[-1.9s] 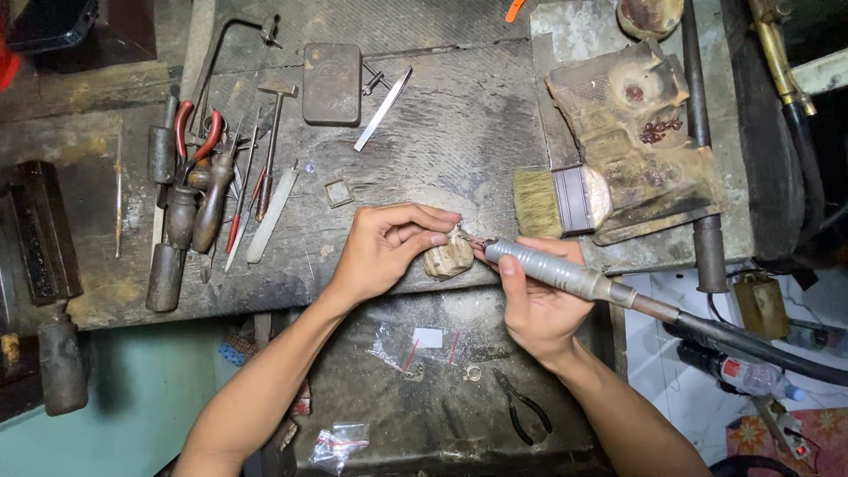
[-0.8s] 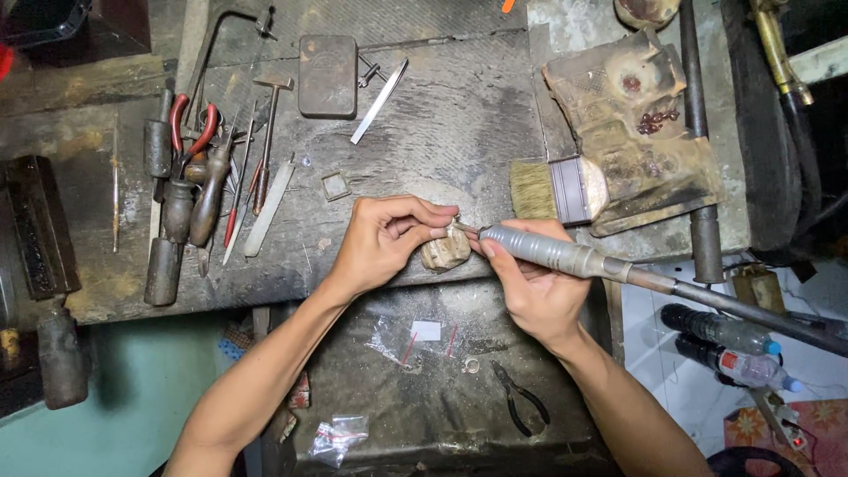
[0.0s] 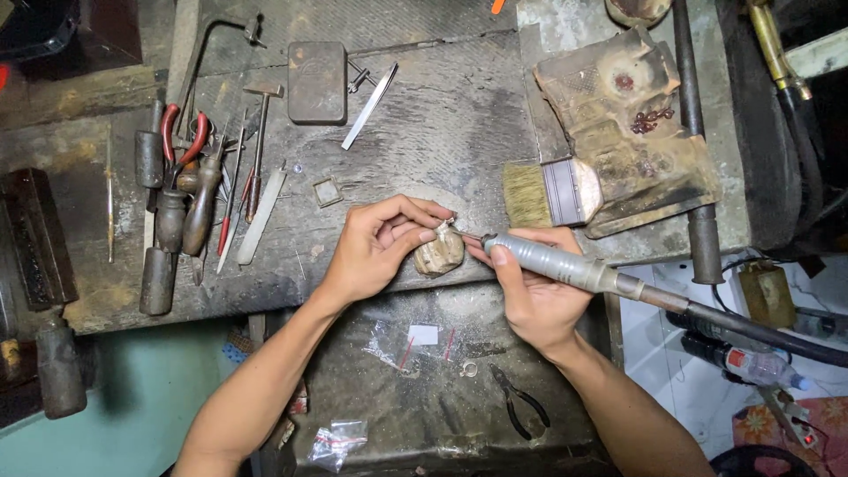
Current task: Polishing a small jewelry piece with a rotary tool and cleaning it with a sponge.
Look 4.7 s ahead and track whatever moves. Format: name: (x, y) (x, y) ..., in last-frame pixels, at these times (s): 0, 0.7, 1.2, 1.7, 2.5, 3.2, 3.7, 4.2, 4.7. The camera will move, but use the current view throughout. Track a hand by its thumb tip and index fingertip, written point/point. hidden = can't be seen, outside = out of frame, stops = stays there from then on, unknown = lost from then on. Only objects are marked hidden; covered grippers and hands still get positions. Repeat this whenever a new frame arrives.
small silver ring: (445, 228) (426, 211) (419, 209) (418, 211) (419, 236) (401, 318) (389, 327) (399, 318) (400, 309)
silver rotary tool handpiece: (554, 264) (555, 257) (552, 255) (550, 253) (589, 126) stops
wide flat bristle brush: (553, 192) (553, 192) (553, 192) (553, 192) (553, 192) (531, 223) (446, 308) (453, 307) (508, 297)
left hand: (435, 233)/(437, 226) (420, 215)/(429, 191) (414, 213)/(422, 192) (416, 216)/(418, 196) (417, 249)/(417, 217) (414, 332)/(393, 288) (396, 338)/(394, 299) (404, 330)/(394, 293) (403, 324)/(396, 296)
right hand: (493, 249)/(512, 235) (503, 246)/(513, 232) (502, 249)/(509, 235) (503, 249)/(507, 233) (607, 141)/(579, 128) (515, 252)/(574, 222) (451, 352)/(466, 337) (458, 344)/(477, 325) (488, 320)/(548, 291)

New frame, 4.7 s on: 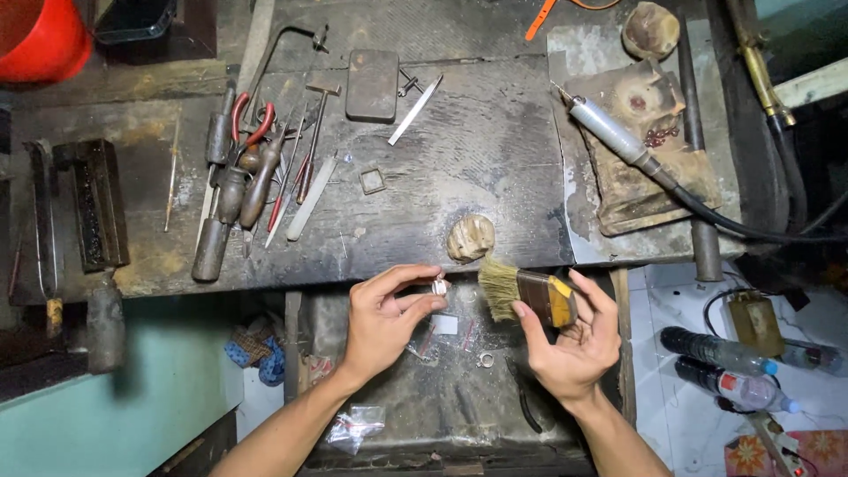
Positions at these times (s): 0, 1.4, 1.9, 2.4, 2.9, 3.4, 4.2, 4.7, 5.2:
small silver ring: (440, 286) (463, 319) (459, 314) (457, 313) (456, 313) (457, 316) stops
wide flat bristle brush: (527, 293) (512, 114) (495, 192) (526, 229) (510, 265) (518, 274) (567, 216) (548, 209) (522, 170)
left hand: (441, 301)/(437, 274) (459, 326)/(474, 301) (454, 320)/(469, 291) (453, 322)/(468, 291) (452, 320)/(468, 290) (452, 321)/(466, 303) stops
right hand: (517, 303)/(575, 275) (549, 142)/(508, 105) (542, 200)/(497, 208) (577, 241)/(516, 234) (562, 280)/(511, 261) (559, 292)/(516, 272) (608, 252)/(586, 211) (583, 231)/(573, 203) (532, 189)/(518, 148)

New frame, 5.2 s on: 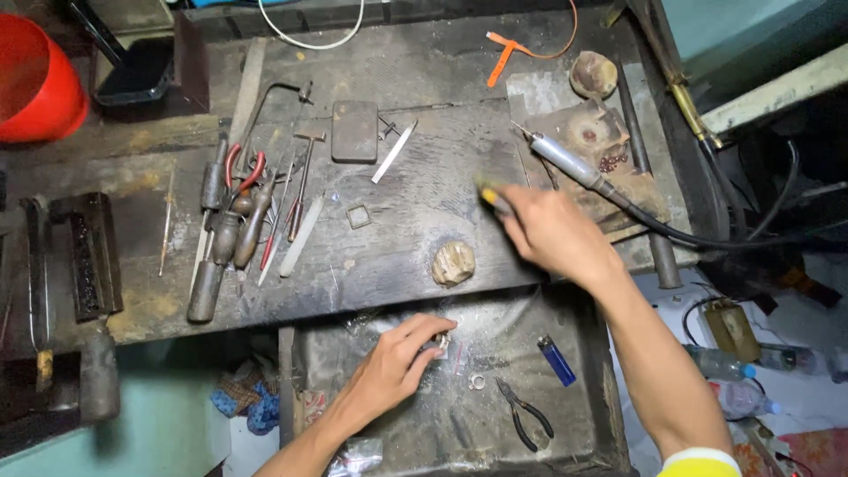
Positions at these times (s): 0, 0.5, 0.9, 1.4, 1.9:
wide flat bristle brush: (496, 199) (503, 247) (508, 229) (515, 202) (516, 287)
right hand: (504, 215)/(488, 179) (539, 262)/(498, 244) (544, 230)/(508, 224) (557, 210)/(516, 192) (563, 290)/(519, 275)

